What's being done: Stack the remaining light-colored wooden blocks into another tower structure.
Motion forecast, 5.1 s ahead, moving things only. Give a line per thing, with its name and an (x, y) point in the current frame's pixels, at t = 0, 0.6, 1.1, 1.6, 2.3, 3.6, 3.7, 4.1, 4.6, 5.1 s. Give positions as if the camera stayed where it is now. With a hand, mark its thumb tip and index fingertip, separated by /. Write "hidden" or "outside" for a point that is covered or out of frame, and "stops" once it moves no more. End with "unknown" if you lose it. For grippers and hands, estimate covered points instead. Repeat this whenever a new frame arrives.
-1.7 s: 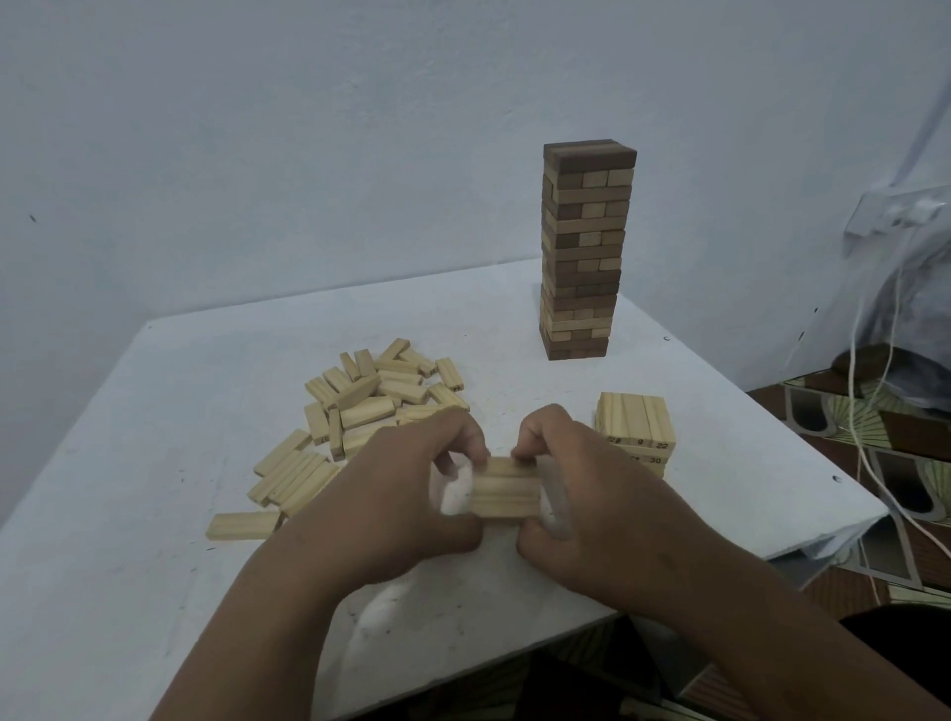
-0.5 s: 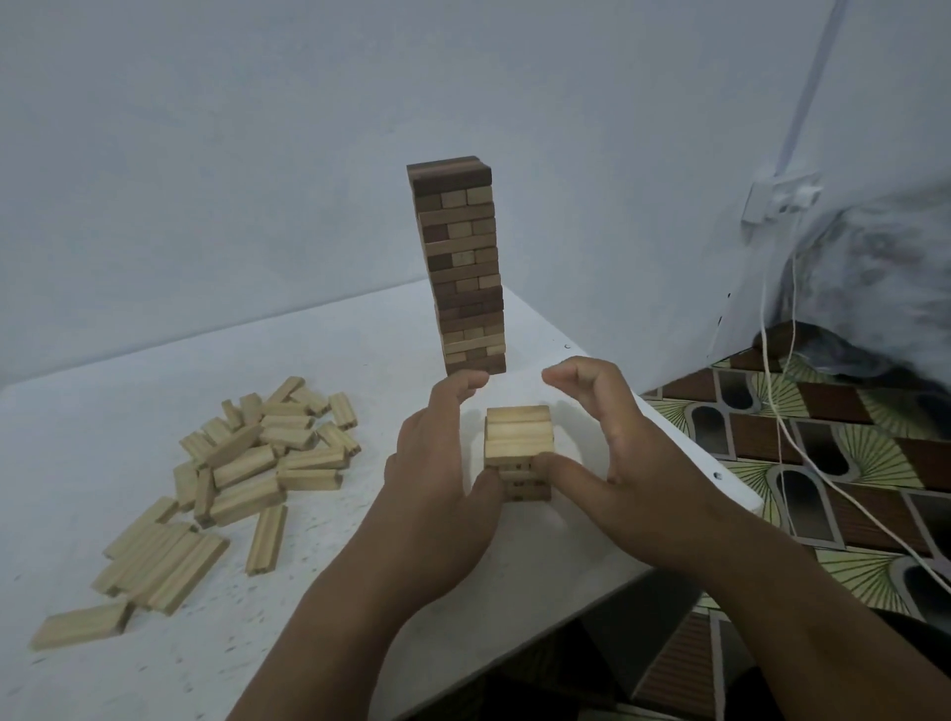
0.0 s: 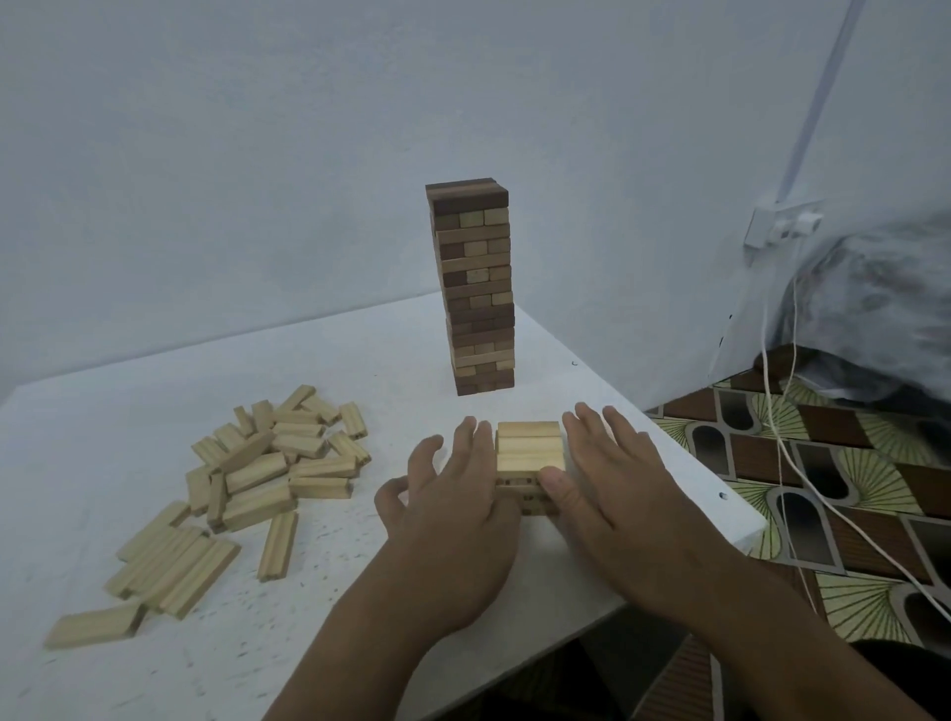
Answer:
row of three light wooden blocks: hidden hidden hidden hidden (377, 542) (382, 551) (388, 528) (501, 436) (530, 445) (527, 444)
left hand: (493, 473)/(486, 408) (496, 460)/(488, 409) (392, 478)/(426, 453) (248, 553)/(275, 538) (360, 575)/(363, 534) (387, 592)/(377, 527) (393, 566)/(378, 500) (502, 465)/(499, 391) (531, 467)/(508, 367) (501, 461)/(505, 437)
right hand: (560, 463)/(563, 398) (566, 476)/(553, 403) (447, 467)/(441, 402) (316, 507)/(298, 441) (364, 535)/(394, 542) (372, 588)/(362, 507) (378, 575)/(370, 488) (493, 487)/(495, 396) (533, 479)/(536, 374) (546, 473)/(543, 444)

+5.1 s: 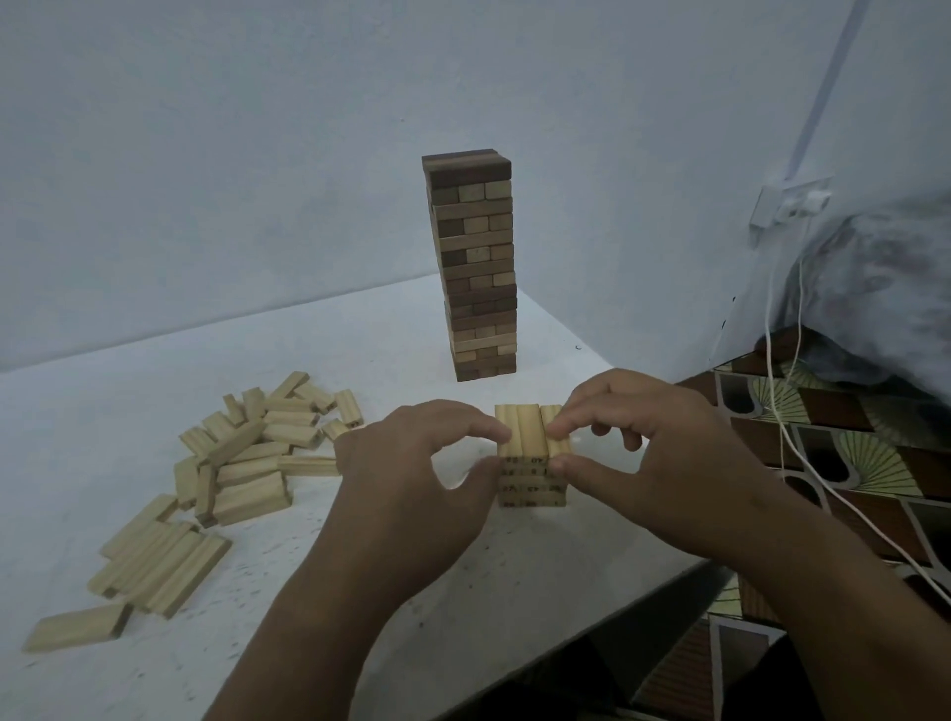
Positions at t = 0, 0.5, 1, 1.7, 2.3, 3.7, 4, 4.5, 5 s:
pile of loose light wooden blocks: (226, 476) (226, 476) (226, 476) (228, 464) (227, 486) (274, 533) (232, 545) stops
left hand: (505, 452)/(508, 426) (506, 446)/(512, 424) (504, 444)/(508, 421) (196, 575)/(190, 440) (174, 571)/(192, 482) (243, 408)/(251, 397) (390, 479)/(395, 442) (487, 583)/(467, 443) (470, 582)/(464, 539)
right hand: (552, 463)/(549, 433) (546, 460)/(544, 428) (541, 459)/(545, 426) (236, 465)/(244, 416) (219, 438)/(226, 436) (389, 538)/(361, 517) (409, 536)/(390, 507) (499, 592)/(487, 561) (484, 598)/(475, 568)

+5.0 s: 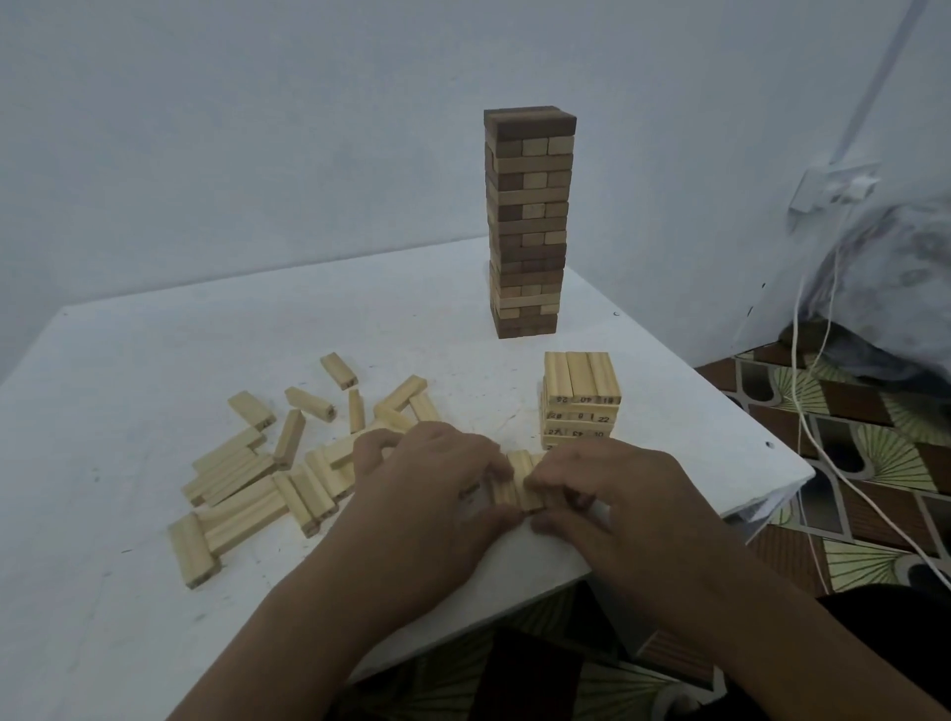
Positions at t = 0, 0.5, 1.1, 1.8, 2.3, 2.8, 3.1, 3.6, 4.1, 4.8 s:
row of three light wooden blocks: (522, 480) (524, 494) (525, 503) (535, 496) (592, 371) (589, 361) stops
left hand: (526, 503)/(514, 472) (529, 520)/(504, 490) (447, 491)/(517, 493) (517, 536)/(509, 489) (564, 405)/(548, 356) (577, 383)/(569, 317) (580, 386)/(563, 315) (568, 390)/(546, 305) (570, 409)/(545, 295) (572, 406)/(537, 289)
right hand: (533, 522)/(524, 497) (527, 534)/(523, 504) (480, 560)/(504, 479) (555, 540)/(559, 486) (608, 408)/(643, 347) (596, 394)/(628, 340) (589, 398)/(622, 340) (593, 395)/(633, 323) (597, 397)/(633, 333) (602, 399)/(651, 312)

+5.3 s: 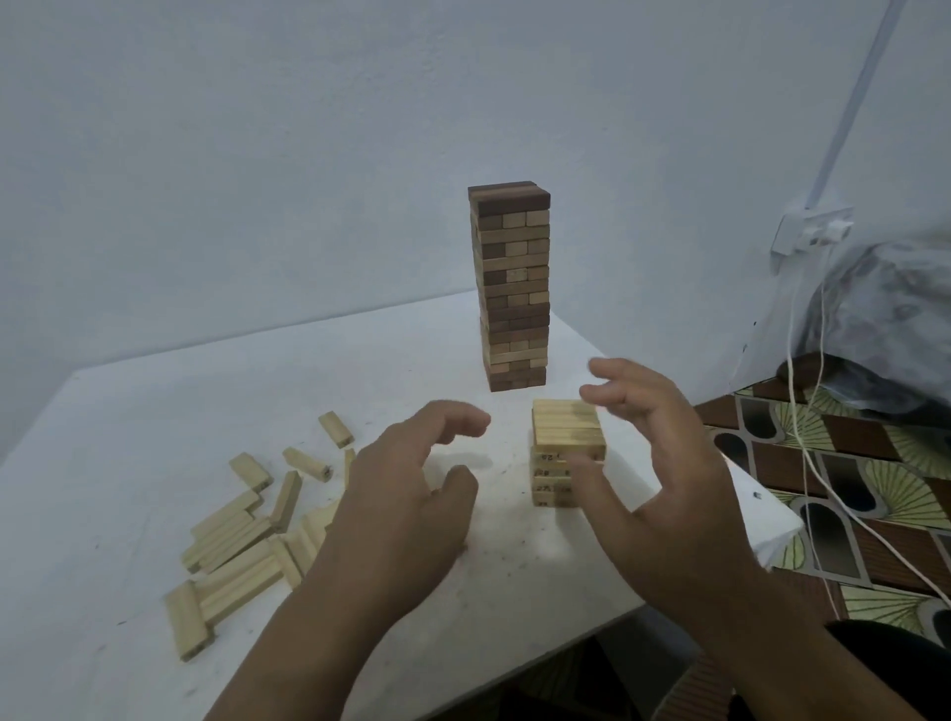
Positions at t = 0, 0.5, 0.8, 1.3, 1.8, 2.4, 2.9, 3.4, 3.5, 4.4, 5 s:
row of three light wooden blocks: hidden hidden (433, 544) (478, 554) (492, 566) (485, 535) (549, 412) (570, 415) stops
left hand: (460, 457)/(495, 416) (357, 539)/(401, 522) (383, 525)/(426, 499) (439, 538)/(473, 540) (457, 581)/(478, 555) (487, 577)/(473, 509) (547, 443)/(540, 361) (585, 434)/(557, 349) (578, 435)/(543, 342) (543, 420)/(553, 421) (401, 442)/(420, 439)
right hand: (570, 455)/(587, 394) (402, 556)/(397, 510) (422, 567)/(416, 494) (488, 573)/(477, 537) (492, 621)/(480, 549) (488, 576)/(476, 502) (548, 462)/(547, 371) (571, 446)/(575, 345) (580, 447)/(590, 345) (598, 440)/(596, 411) (484, 481)/(475, 454)

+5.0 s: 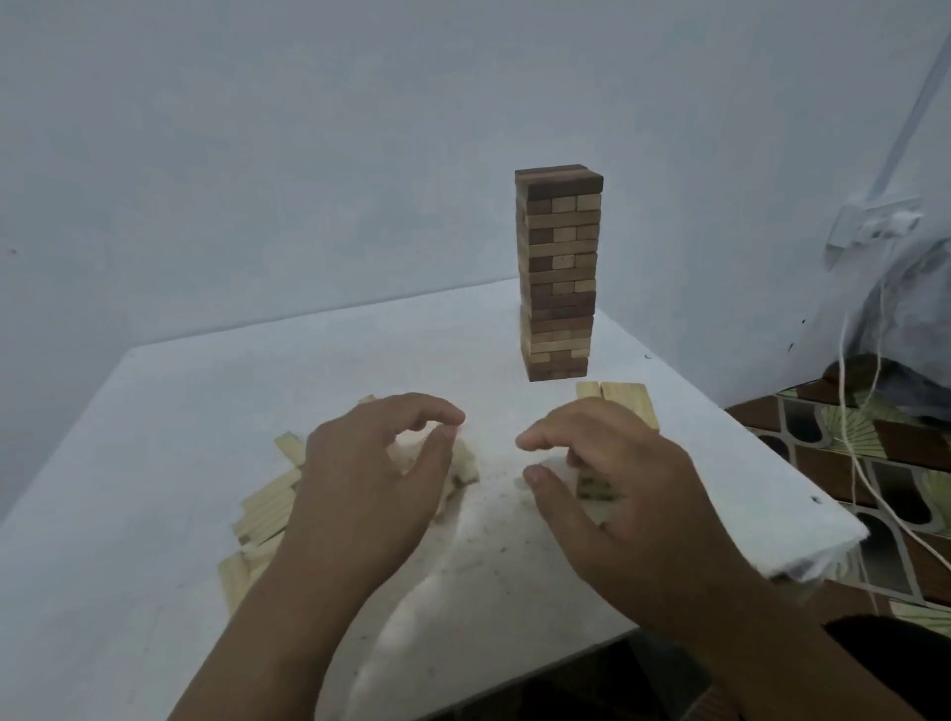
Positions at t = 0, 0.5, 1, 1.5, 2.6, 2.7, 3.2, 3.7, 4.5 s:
row of three light wooden blocks: hidden hidden hidden (495, 531) (520, 544) (522, 540) (523, 544) (513, 557) (582, 429)
left hand: (445, 427)/(465, 424) (378, 502)/(381, 502) (317, 491)/(370, 476) (441, 508)/(492, 510) (503, 521)/(507, 512) (503, 515)/(509, 514) (509, 522)/(518, 513) (498, 572)/(497, 558) (569, 468)/(549, 392)
right hand: (530, 469)/(522, 441) (433, 525)/(422, 512) (428, 534)/(440, 524) (513, 561)/(519, 556) (536, 571)/(540, 577) (539, 565)/(541, 570) (518, 591)/(533, 570) (531, 613)/(543, 588) (591, 479)/(634, 403)

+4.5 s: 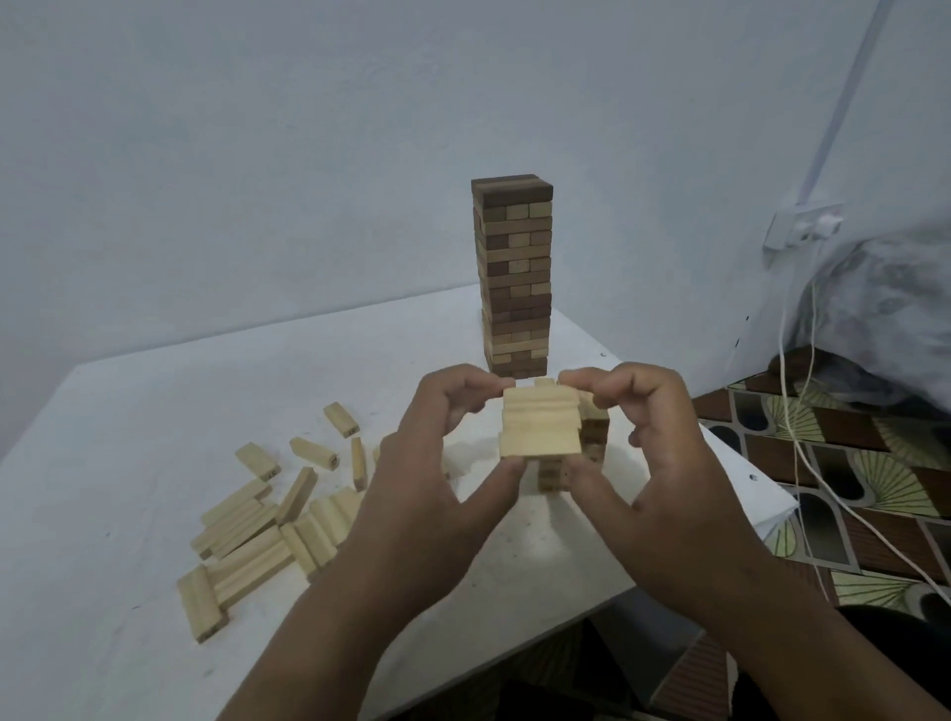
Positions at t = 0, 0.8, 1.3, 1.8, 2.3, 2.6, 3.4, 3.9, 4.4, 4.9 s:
row of three light wooden blocks: (541, 421) (576, 391) stops
row of three light wooden blocks: hidden hidden hidden hidden hidden hidden hidden (466, 509) (480, 531) (486, 539)
left hand: (531, 458)/(508, 386) (562, 407)/(528, 329) (538, 402)/(554, 367) (537, 408)/(552, 376) (531, 409)/(552, 383) (492, 404)/(520, 396) (334, 476)/(362, 480) (455, 508)/(458, 511) (476, 546)/(470, 529) (491, 557)/(474, 523)
right hand: (551, 467)/(587, 393) (607, 405)/(622, 343) (594, 412)/(587, 371) (600, 413)/(601, 364) (603, 408)/(599, 364) (595, 404)/(597, 337) (396, 497)/(385, 466) (456, 526)/(482, 534) (474, 548)/(467, 533) (488, 571)/(481, 549)

